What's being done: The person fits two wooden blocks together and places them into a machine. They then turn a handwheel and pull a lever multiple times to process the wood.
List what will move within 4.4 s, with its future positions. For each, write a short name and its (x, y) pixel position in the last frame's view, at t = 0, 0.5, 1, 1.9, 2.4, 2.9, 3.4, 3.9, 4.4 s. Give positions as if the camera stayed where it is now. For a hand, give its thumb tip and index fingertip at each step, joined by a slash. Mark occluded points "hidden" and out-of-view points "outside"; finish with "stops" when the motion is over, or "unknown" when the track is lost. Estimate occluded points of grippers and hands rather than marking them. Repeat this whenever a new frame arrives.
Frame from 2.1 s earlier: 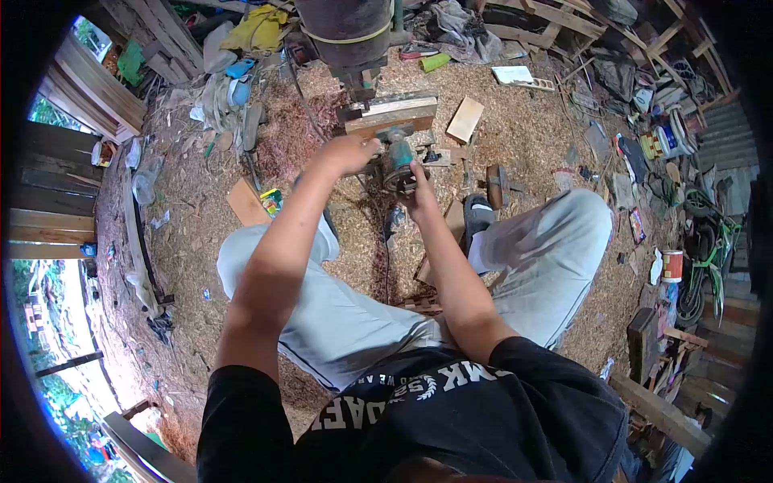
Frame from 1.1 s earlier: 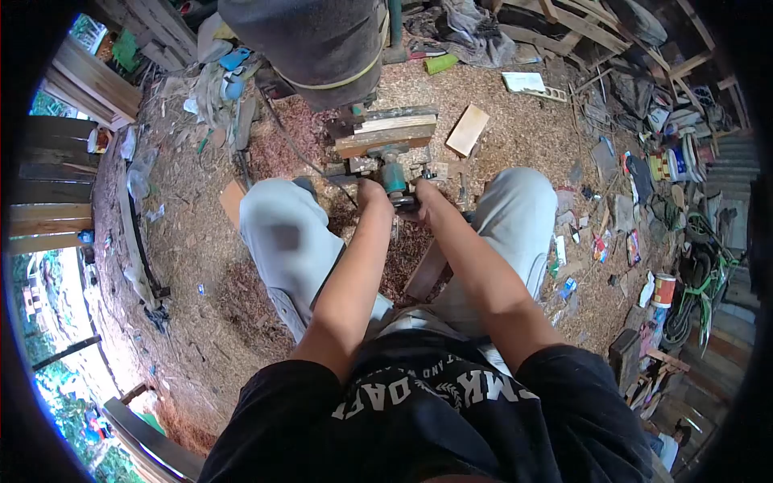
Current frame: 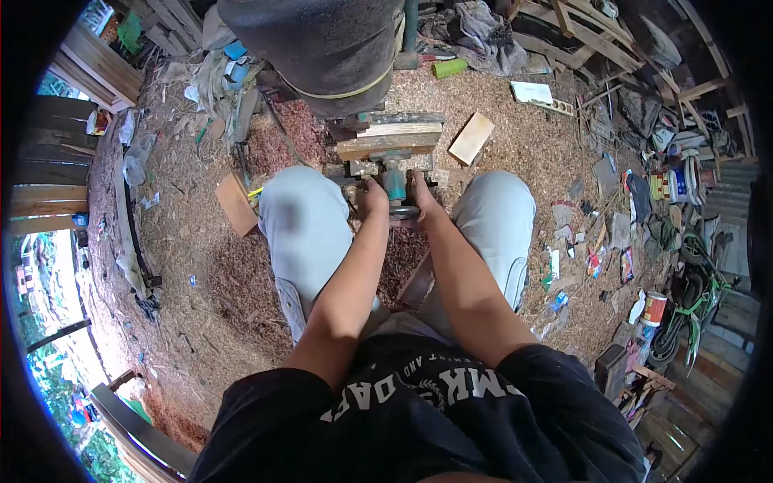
left hand: (368, 178)/(365, 192) (362, 185)/(365, 195) (375, 179)/(371, 185) (376, 179)/(371, 177) (374, 177)/(369, 188) (372, 187)/(364, 176) (375, 175)/(376, 174) (374, 183)/(369, 176) (375, 180)/(368, 174)

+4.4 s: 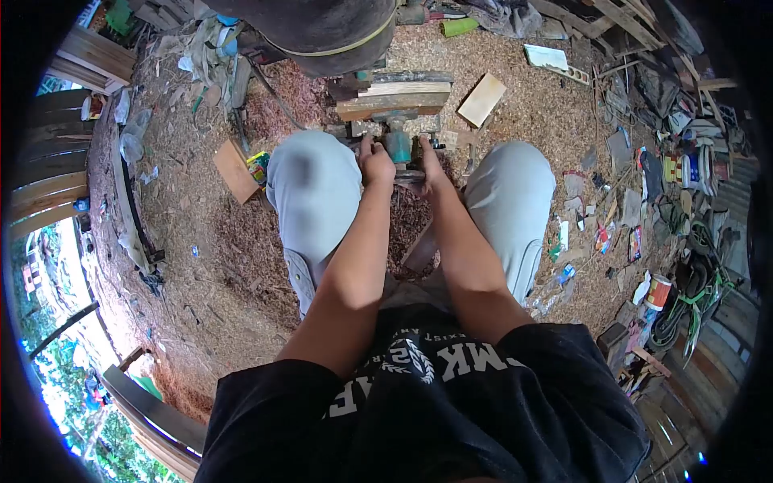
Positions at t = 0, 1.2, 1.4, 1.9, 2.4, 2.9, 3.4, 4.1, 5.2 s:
left hand: (378, 142)/(371, 135) (376, 131)/(368, 126) (378, 129)/(369, 142) (362, 135)/(368, 146) (367, 138)/(353, 139) (377, 131)/(373, 141) (376, 134)/(364, 129) (379, 143)/(377, 137) (384, 154)/(385, 153)
right hand: (423, 134)/(397, 154) (414, 137)/(399, 149) (419, 137)/(397, 153) (415, 131)/(394, 149) (412, 136)/(391, 154) (412, 136)/(394, 150) (414, 142)/(395, 153) (417, 147)/(405, 159) (427, 164)/(406, 167)

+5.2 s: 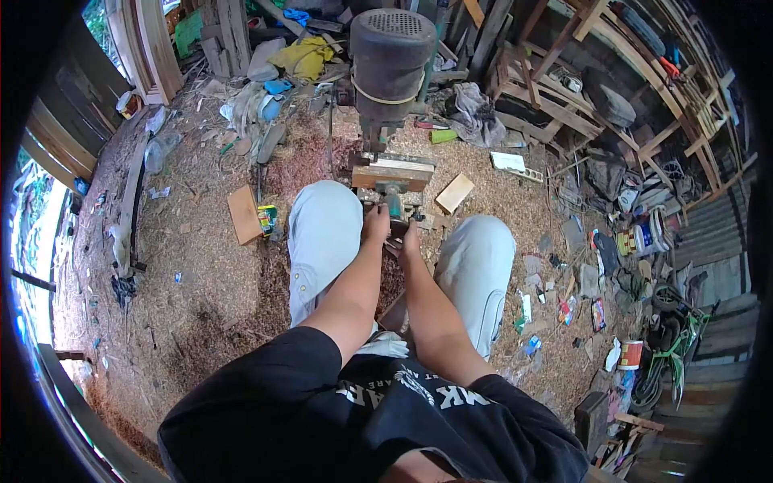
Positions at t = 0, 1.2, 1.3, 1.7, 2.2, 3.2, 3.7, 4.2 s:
long feed lever with black grip: (440, 30) (440, 30) (440, 30) (435, 14) (444, 23) (449, 39) (448, 43) (451, 25)
left hand: (384, 202)/(382, 208) (387, 101)/(381, 82) (381, 108)/(367, 80) (390, 120)/(373, 81) (386, 138)/(365, 101) (345, 137)/(336, 111) (331, 130)/(327, 113) (295, 132)/(295, 114)
right hand: (413, 218)/(396, 224) (466, 71)/(450, 83) (472, 25)/(453, 36) outside outside (472, 2)/(448, 18) (461, 48)/(456, 33) (439, 74)/(433, 66)

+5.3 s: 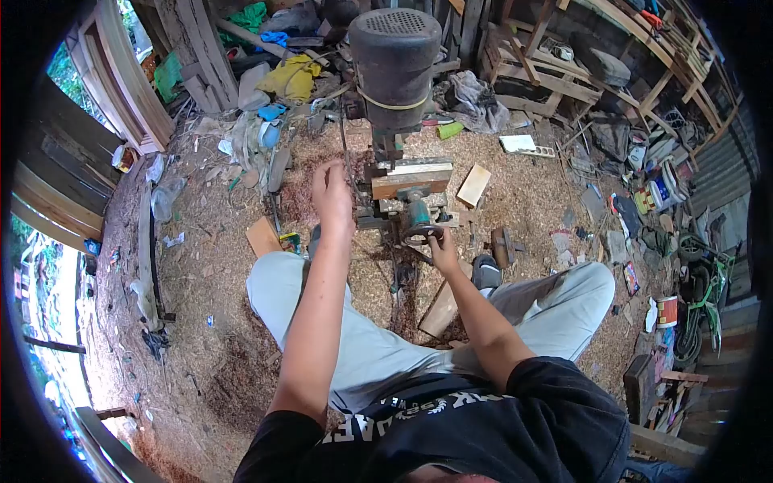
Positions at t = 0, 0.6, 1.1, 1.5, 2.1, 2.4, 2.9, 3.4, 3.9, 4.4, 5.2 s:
long feed lever with black grip: (446, 18) (446, 18) (446, 18) (446, 18) (446, 18) (446, 18) (446, 18) (446, 18) (446, 18) (446, 18) outside
left hand: (336, 163)/(339, 163) (354, 113)/(314, 69) (355, 111)/(303, 70) (356, 108)/(299, 72) (357, 108)/(300, 71) (357, 109)/(302, 72) (357, 109)/(302, 71) (357, 109)/(302, 71) (357, 109)/(302, 72) (360, 100)/(320, 70) (436, 101)/(408, 60)
right hand: (431, 236)/(434, 230) (428, 236)/(432, 227) (429, 236)/(432, 229) (429, 237)/(433, 229) (430, 237)/(432, 230) (429, 238)/(433, 230) (429, 238)/(432, 229) (430, 238)/(431, 231) (429, 238)/(432, 230) (431, 237)/(430, 231) outside

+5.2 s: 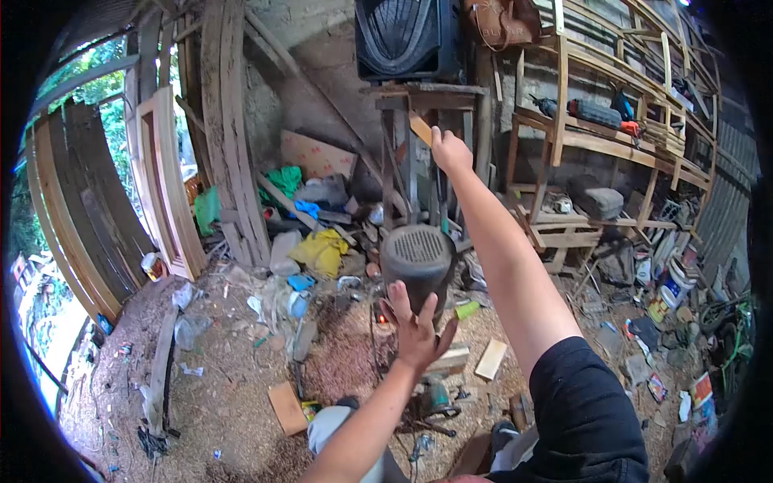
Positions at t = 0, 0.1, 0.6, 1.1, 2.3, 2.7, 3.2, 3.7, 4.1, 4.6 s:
long feed lever with black grip: (443, 181) (439, 173) (441, 183) (457, 207) (520, 255) (495, 273) (508, 262) (514, 264) (499, 251) (491, 269)
left hand: (452, 319)/(430, 294) (453, 317)/(432, 292) (458, 308)/(436, 282) (459, 308)/(435, 280) (457, 299)/(435, 270) (445, 303)/(430, 273) (445, 259)/(430, 265) (436, 252)/(425, 266) (439, 257)/(429, 268) (442, 265)/(431, 275)
right hand: (438, 128)/(445, 138) (423, 122)/(435, 128) (440, 185)/(446, 182) (451, 184)/(456, 183) (477, 221)/(483, 224) (453, 206)/(456, 199) (446, 185)/(444, 200) (472, 181)/(471, 216) (470, 195)/(471, 224) (478, 222)/(477, 244)

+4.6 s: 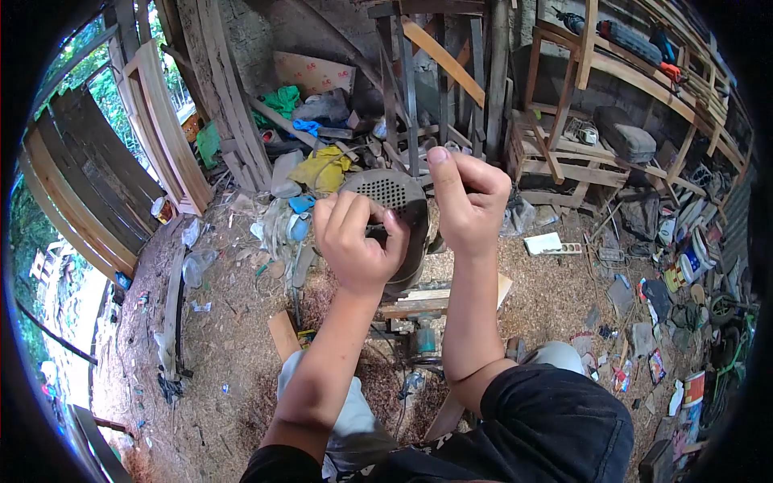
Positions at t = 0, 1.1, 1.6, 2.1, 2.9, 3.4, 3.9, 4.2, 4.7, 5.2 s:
long feed lever with black grip: (442, 229) (446, 205) hidden hidden hidden hidden hidden hidden hidden hidden
left hand: (389, 209)/(376, 220) (379, 218)/(372, 214) (376, 221)/(368, 211) (382, 236)/(370, 213) (378, 239)/(360, 210) (383, 250)/(362, 223) (361, 291)/(350, 253) (369, 283)/(355, 241) (355, 269)/(329, 229) (356, 269)/(337, 231)
right hand: (433, 151)/(435, 183) (435, 255)/(451, 214) (428, 222)/(427, 198) (436, 215)/(435, 190) (466, 304)/(461, 297) (435, 350)/(435, 349) (435, 380)/(444, 371) (433, 372)/(440, 363) (428, 368)/(438, 363) (425, 365)/(435, 369)

